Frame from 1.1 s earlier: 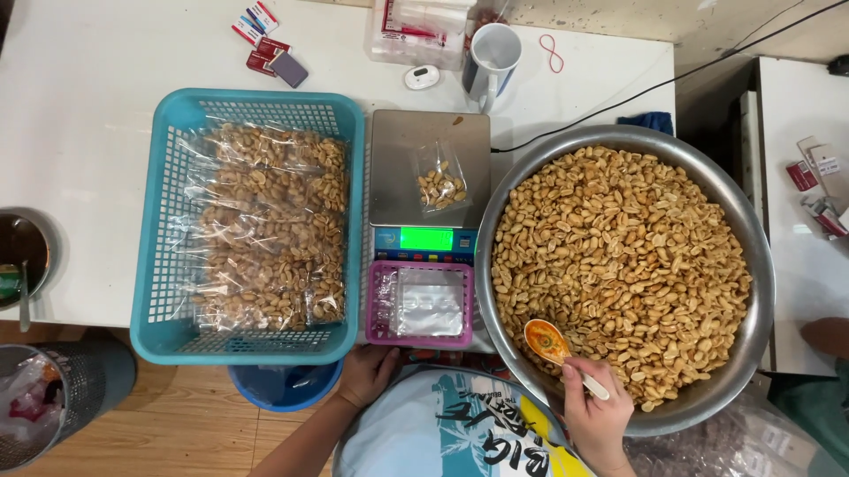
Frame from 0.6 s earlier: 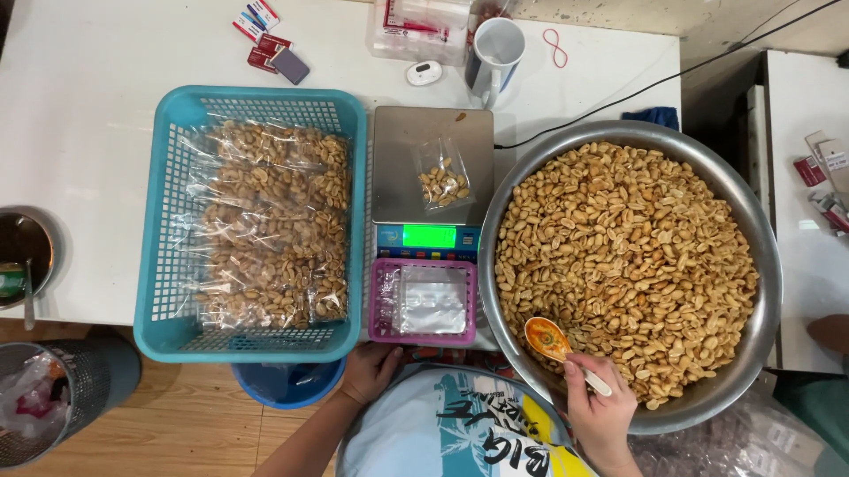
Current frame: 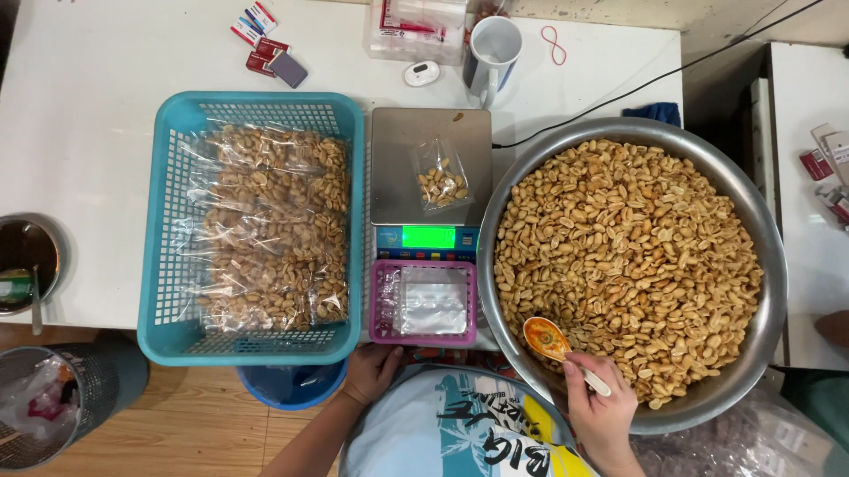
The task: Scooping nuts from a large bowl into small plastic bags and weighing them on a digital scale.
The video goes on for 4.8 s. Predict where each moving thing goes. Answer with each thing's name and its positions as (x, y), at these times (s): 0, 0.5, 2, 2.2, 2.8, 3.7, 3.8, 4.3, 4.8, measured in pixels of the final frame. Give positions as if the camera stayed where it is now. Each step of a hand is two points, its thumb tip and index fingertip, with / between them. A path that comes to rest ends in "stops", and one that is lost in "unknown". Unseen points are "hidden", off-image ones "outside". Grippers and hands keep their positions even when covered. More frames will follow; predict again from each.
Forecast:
small white plastic spoon: (562, 354) (560, 352) (557, 354) (558, 355) (558, 354) (556, 354) (556, 354) (613, 380) (566, 336)
right hand: (568, 363)/(569, 359) (564, 363)/(565, 357) (562, 365)/(563, 358) (561, 365)/(562, 359) (563, 365)/(563, 359) (561, 367)/(561, 359) (560, 366)/(561, 358) (609, 358)/(637, 403) (576, 316)/(573, 329)

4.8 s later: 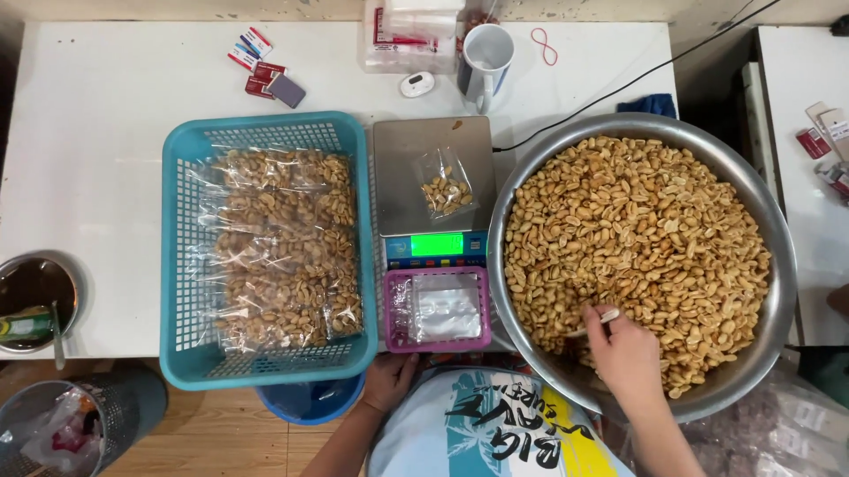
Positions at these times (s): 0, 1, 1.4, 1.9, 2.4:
small white plastic spoon: (584, 330) (582, 308) (582, 307) (589, 320) (589, 320)
left hand: (415, 356)/(415, 361) (416, 347)/(415, 355) (425, 347)/(420, 334) (425, 346)/(415, 327) (421, 334)/(409, 351)
right hand: (591, 309)/(589, 322) (588, 316)/(586, 294) (604, 317)/(617, 280) (758, 298)/(766, 291) (539, 359)/(523, 335)

